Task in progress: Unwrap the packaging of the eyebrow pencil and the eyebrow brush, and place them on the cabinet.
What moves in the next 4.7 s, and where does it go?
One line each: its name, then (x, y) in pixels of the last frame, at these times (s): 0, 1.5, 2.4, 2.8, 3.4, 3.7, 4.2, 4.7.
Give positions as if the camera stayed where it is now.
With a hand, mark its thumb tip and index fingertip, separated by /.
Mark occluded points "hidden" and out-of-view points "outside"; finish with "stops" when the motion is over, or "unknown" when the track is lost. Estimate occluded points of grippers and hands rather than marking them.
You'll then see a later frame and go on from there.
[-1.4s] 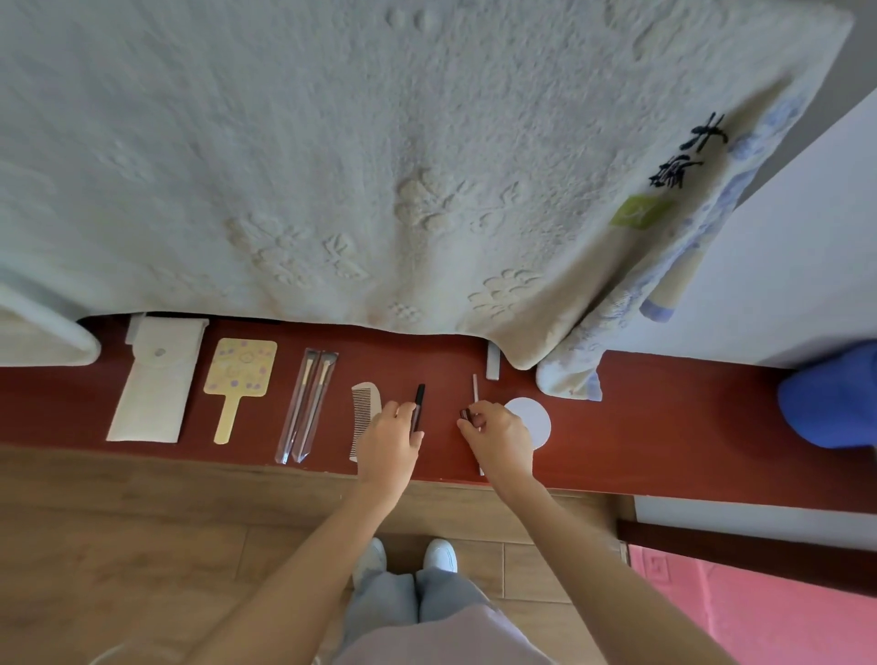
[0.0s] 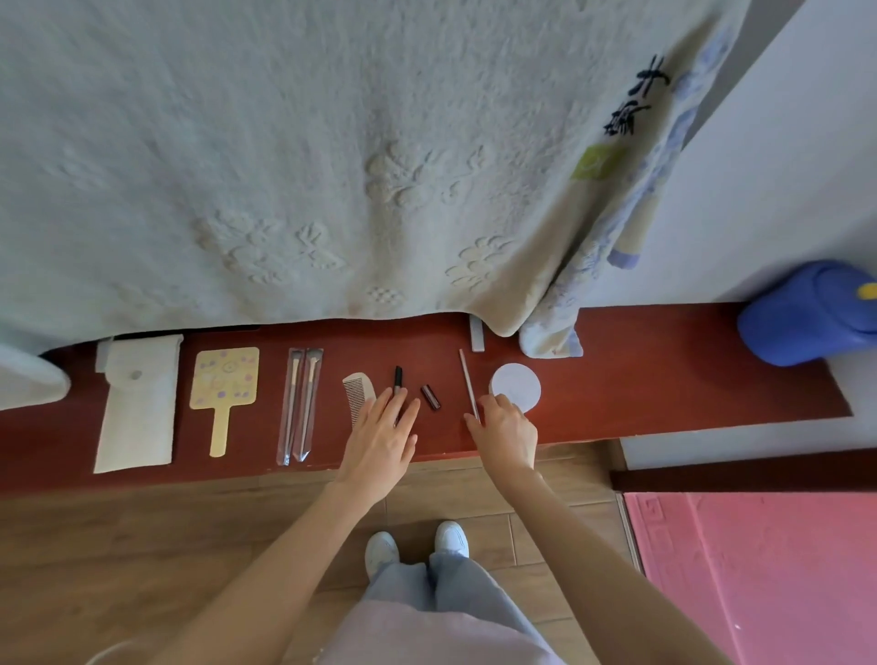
slim pale pink eyebrow pencil: (469, 385) (457, 348) (499, 343) (527, 382) (551, 403) (550, 400) (511, 373) (461, 309)
small silver pencil cap: hidden hidden (420, 359) (463, 391) (470, 397) (471, 396) (469, 399) (468, 403)
left hand: (408, 440)/(410, 404) (402, 342)/(407, 338) (411, 364)/(419, 357) (462, 396)/(458, 396) (468, 410)/(461, 408) (471, 407)/(461, 404) (495, 378)/(479, 381) (433, 360)/(426, 352)
right hand: (472, 411)/(483, 404) (490, 353)/(486, 351) (506, 362)/(510, 357) (532, 399)/(532, 405) (558, 417)/(558, 429) (553, 409)/(553, 419) (518, 358)/(512, 360) (469, 326)/(470, 324)

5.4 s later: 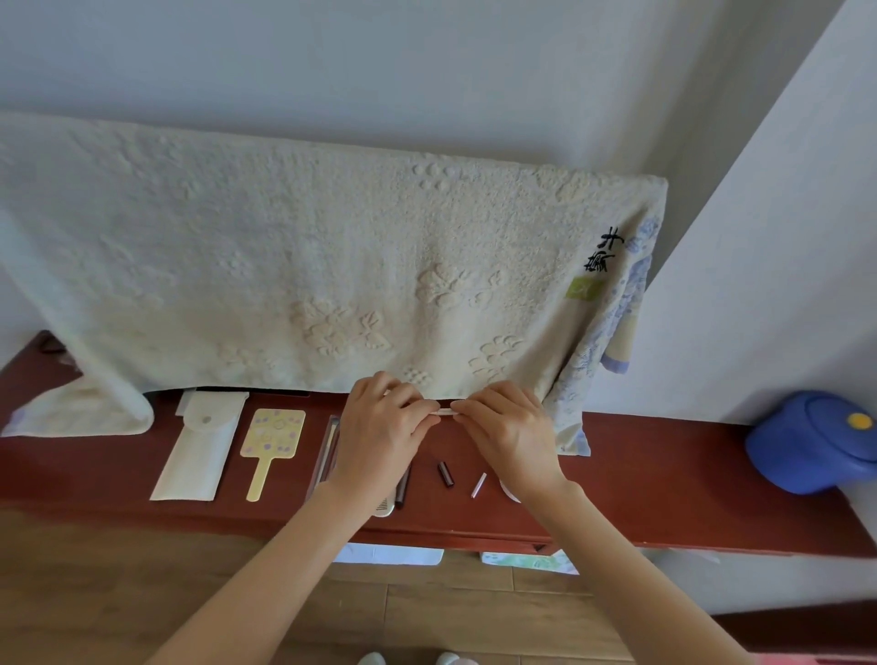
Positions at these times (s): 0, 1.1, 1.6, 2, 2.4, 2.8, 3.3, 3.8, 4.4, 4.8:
slim pale pink eyebrow pencil: (454, 411) (490, 433) (519, 489) (519, 505) (525, 509) (470, 480) (457, 478) stops
small silver pencil cap: hidden (430, 439) (483, 462) (498, 452) (513, 442) (527, 433) (527, 433) (527, 433) (528, 434) (515, 429)
left hand: (433, 416)/(431, 406) (424, 443)/(432, 437) (456, 464)/(458, 478) (468, 508)/(472, 483) (457, 493)/(466, 480) (416, 492)/(415, 476) (403, 504)/(402, 473) (429, 495)/(432, 464) (427, 490)/(432, 465) (434, 494)/(440, 469)
right hand: (461, 402)/(461, 405) (501, 444)/(499, 438) (522, 496)/(520, 493) (519, 511)/(519, 512) (519, 495)/(522, 498) (464, 467)/(470, 465) (453, 466)/(459, 465) (509, 459)/(505, 449) (525, 437)/(533, 439) (515, 435)/(515, 441)

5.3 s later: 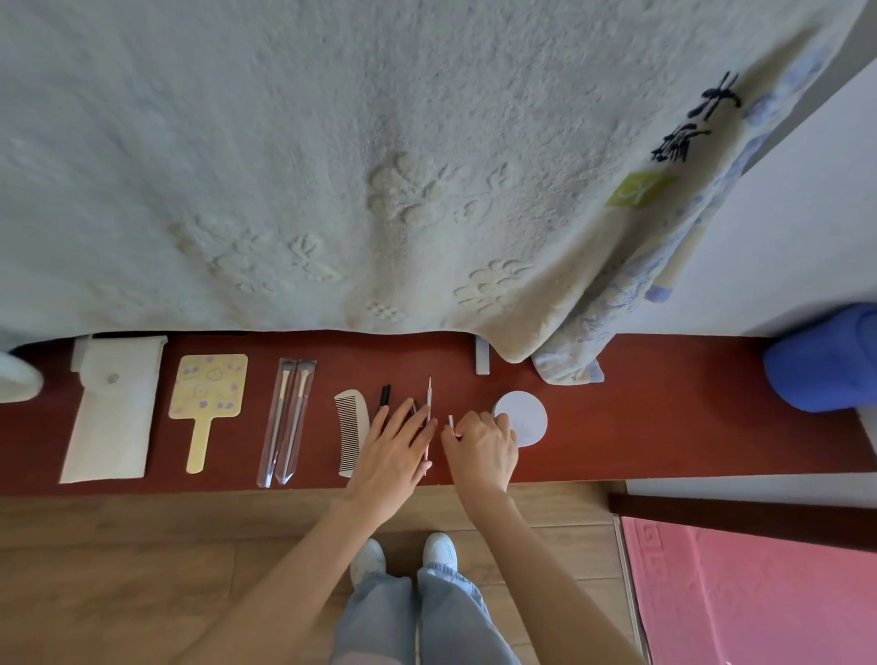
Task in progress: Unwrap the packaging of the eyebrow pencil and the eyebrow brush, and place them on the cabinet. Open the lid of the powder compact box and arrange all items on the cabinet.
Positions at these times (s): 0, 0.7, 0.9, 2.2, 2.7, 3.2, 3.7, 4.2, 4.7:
round white powder compact: (522, 418) (513, 419) (515, 419) (554, 438) (536, 340) (509, 365) (503, 409) (528, 435) (532, 432)
left hand: (422, 468)/(426, 424) (442, 469)/(446, 426) (449, 463)/(450, 412) (577, 517)/(550, 302) (550, 438)/(465, 223) (524, 444)/(457, 307) (508, 486)/(464, 372) (525, 484)/(509, 409) (528, 478)/(517, 415)
right hand: (452, 425)/(461, 435) (499, 448)/(519, 386) (502, 439)/(524, 385) (582, 521)/(534, 303) (704, 429)/(688, 220) (645, 320)/(618, 261) (622, 351)/(591, 321) (582, 394)/(574, 382) (575, 396)/(567, 385)

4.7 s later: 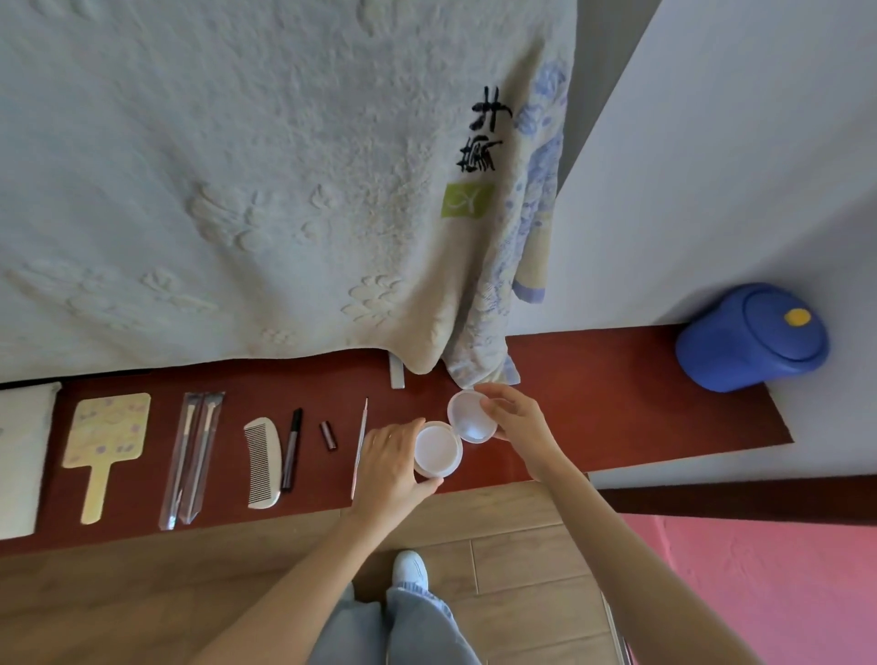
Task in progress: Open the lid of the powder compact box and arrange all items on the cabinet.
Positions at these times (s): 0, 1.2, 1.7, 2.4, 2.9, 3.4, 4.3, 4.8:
left hand: (443, 489)/(427, 426) (434, 485)/(422, 435) (389, 477)/(379, 441) (153, 533)/(126, 508) outside (11, 508)/(6, 449) (32, 526)/(25, 457) (38, 524)/(36, 456)
right hand: (482, 402)/(474, 391) (470, 391)/(460, 380) (452, 457)/(456, 427) (295, 472)/(291, 446) (141, 478)/(148, 446) (68, 493)/(84, 443) (96, 487)/(113, 446) (90, 487)/(115, 448)

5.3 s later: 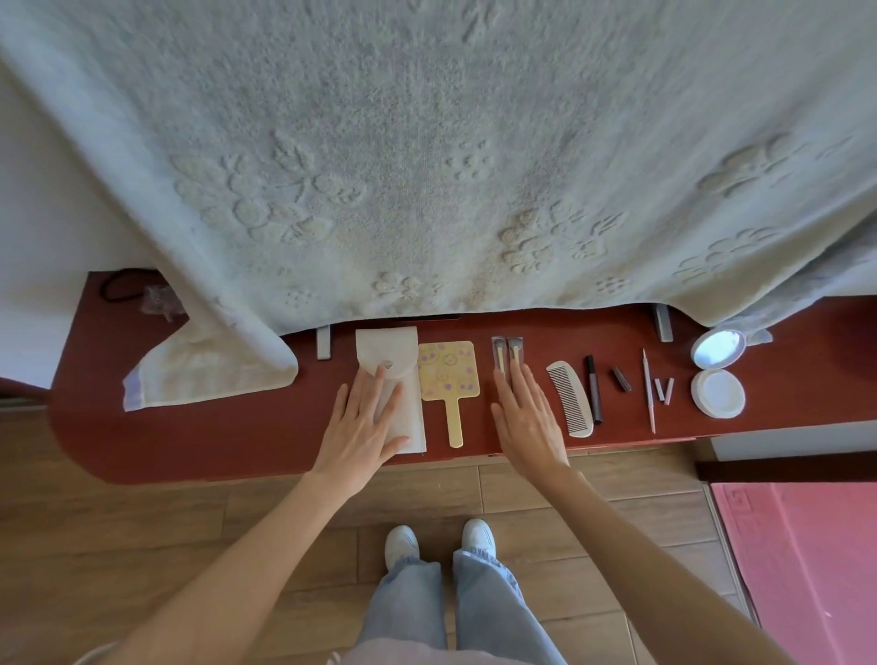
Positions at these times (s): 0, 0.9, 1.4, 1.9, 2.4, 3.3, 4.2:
makeup brushes in clear sleeves: (510, 383) (490, 390) (489, 388) (498, 375) stops
cream comb: (571, 399) (571, 399) (571, 399) (569, 389) (537, 381) (518, 386) (526, 378)
black makeup pencil: (593, 389) (593, 389) (593, 389) (593, 389) (593, 389) (593, 389) (582, 371)
left hand: (403, 439)/(394, 383) (478, 435)/(478, 390) (482, 433)/(477, 391) (497, 434)/(493, 393) (496, 435)/(492, 394) (496, 435)/(491, 395) (522, 434)/(522, 398)
right hand: (498, 402)/(502, 371) (500, 414)/(499, 385) (503, 423)/(501, 392) (567, 425)/(567, 405) (529, 422)/(531, 395) (533, 426)/(522, 381) (580, 416)/(576, 382)

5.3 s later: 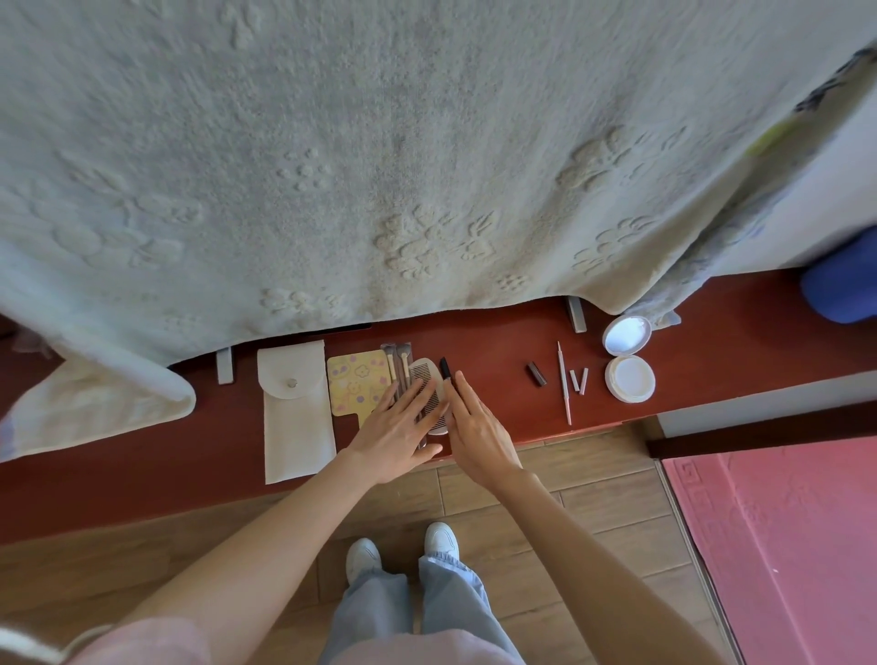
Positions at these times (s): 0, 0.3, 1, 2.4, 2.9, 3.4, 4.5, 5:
slim pale pink eyebrow pencil: (565, 384) (565, 384) (565, 384) (506, 375) (511, 365) stops
round white powder compact: (630, 370) (630, 370) (630, 370) (630, 370) (631, 368) (600, 368) (518, 372) (529, 373)
left hand: (439, 441)/(441, 400) (462, 437)/(467, 394) (456, 436)/(461, 397) (464, 436)/(463, 396) (497, 410)/(500, 377) (498, 413)/(497, 383) (479, 416)/(468, 385) (464, 429)/(459, 398)
right hand: (452, 413)/(449, 376) (508, 397)/(511, 368) (481, 405)/(485, 372) (504, 402)/(509, 369) (597, 396)/(609, 366) (582, 391)/(592, 357) (515, 399)/(518, 368) (496, 410)/(494, 381)

